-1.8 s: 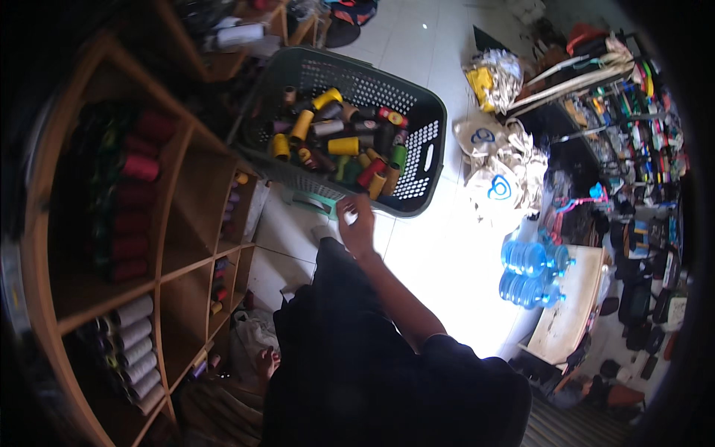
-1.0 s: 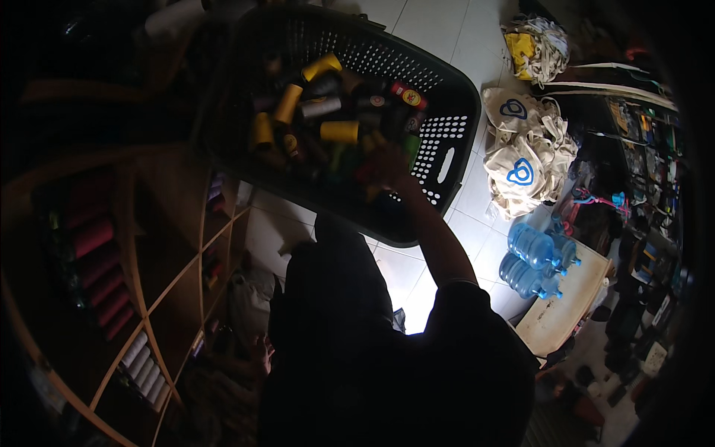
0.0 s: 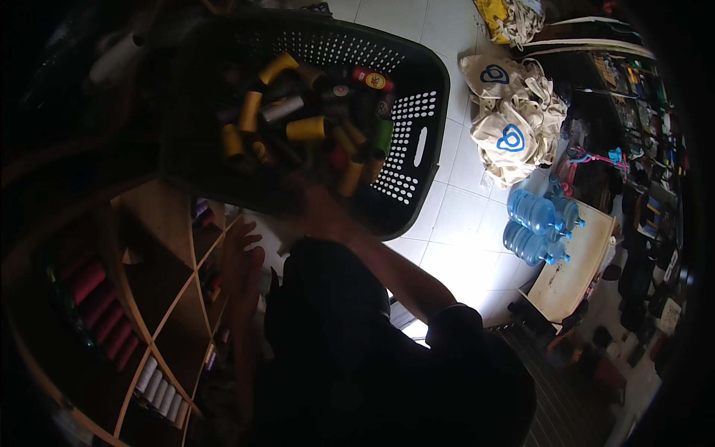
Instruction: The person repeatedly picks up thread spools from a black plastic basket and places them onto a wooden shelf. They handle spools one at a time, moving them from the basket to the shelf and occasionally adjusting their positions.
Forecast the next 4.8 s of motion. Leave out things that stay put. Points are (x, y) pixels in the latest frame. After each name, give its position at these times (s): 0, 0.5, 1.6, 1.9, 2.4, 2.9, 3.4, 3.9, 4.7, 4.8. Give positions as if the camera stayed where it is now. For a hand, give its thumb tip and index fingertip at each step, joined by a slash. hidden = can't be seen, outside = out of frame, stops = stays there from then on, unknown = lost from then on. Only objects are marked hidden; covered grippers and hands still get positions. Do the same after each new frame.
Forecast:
navy blue thread spool: (297, 192) (226, 258) (172, 321) (164, 382) (192, 442) outside (202, 438) (190, 431) stops
left hand: (258, 249)/(247, 229) (221, 258)/(215, 248) (171, 304)/(181, 272) (166, 351)/(166, 322) (189, 417)/(178, 396) (210, 428)/(206, 429) (199, 415)/(198, 417) (191, 408)/(193, 413) (198, 409)/(204, 413) (207, 417)/(213, 415)
right hand: (281, 217)/(285, 182) (361, 190)/(370, 176) (218, 305)/(207, 288) (204, 331)/(201, 325) (214, 397)/(209, 393) (224, 422)/(202, 424) (209, 412)/(190, 417) (211, 404)/(187, 404) (226, 390)/(210, 386) (226, 369)/(216, 365)

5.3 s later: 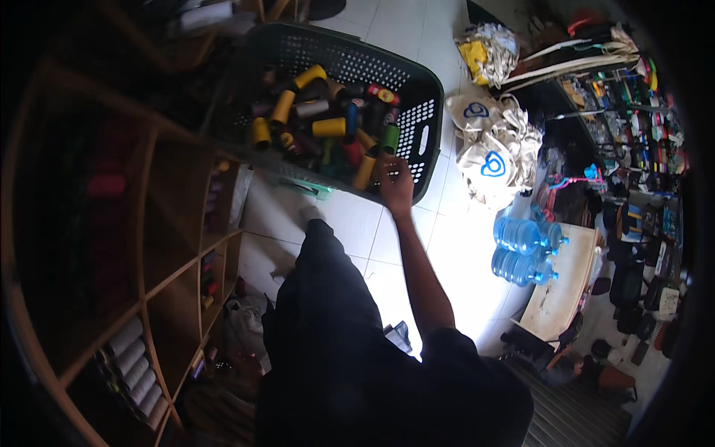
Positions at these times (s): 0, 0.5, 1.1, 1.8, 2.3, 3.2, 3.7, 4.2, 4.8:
golden yellow thread spool: (364, 172) (364, 172) (360, 122) (139, 275) (178, 435) outside (186, 444) outside (183, 438)
left hand: (243, 347)/(243, 347) (247, 337)/(245, 337) (286, 204)/(263, 184) (129, 307)/(128, 281) (194, 437)/(167, 428) outside (196, 438)/outside outside/(192, 446) (193, 437)/(188, 430)
right hand: (380, 170)/(385, 163) (375, 165)/(373, 153) (380, 132)/(367, 105) (186, 289)/(187, 283) (146, 402)/(153, 390) outside (187, 443)/(187, 438) (177, 433)/(180, 430) (206, 441)/(174, 430)

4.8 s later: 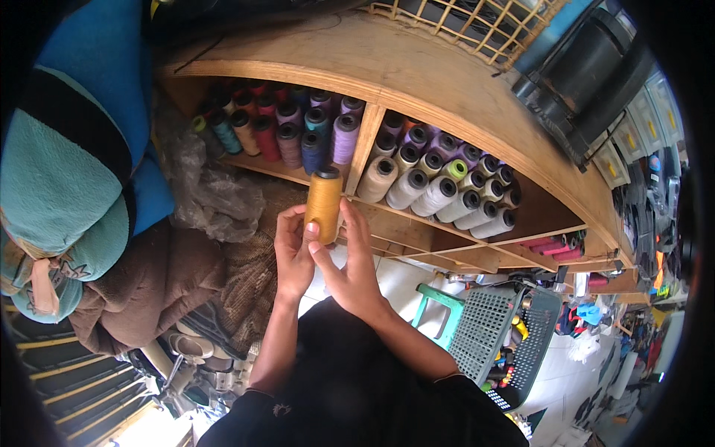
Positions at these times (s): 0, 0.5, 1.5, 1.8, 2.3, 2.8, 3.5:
golden yellow thread spool: (323, 205) (329, 174) (338, 164) (335, 163) hidden hidden hidden
left hand: (316, 221)/(310, 207) (334, 197)/(318, 173) (337, 190)/(321, 179) (321, 213)/(309, 212) outside outside (337, 318)/(334, 309)
right hand: (314, 246)/(346, 200) (304, 220)/(347, 184) (306, 223)/(344, 187) (329, 245)/(344, 225) (407, 313)/(408, 312) (480, 364)/(477, 366) (473, 351)/(477, 357)

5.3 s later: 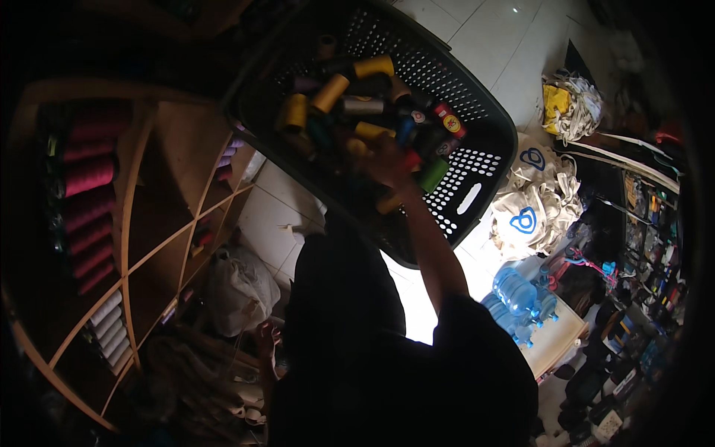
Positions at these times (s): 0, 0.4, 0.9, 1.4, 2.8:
dark green thread spool: (361, 166) (361, 166) (361, 166) (361, 166) (307, 197)
left hand: (270, 324)/(270, 320) (271, 318)/(271, 317) (274, 320)/(273, 317) (271, 317)/(271, 316) (288, 259)/(269, 221)
right hand: (358, 155)/(373, 142) (341, 174)/(349, 155) (343, 166)/(347, 139) (403, 174)/(412, 150) (298, 249)/(286, 157)

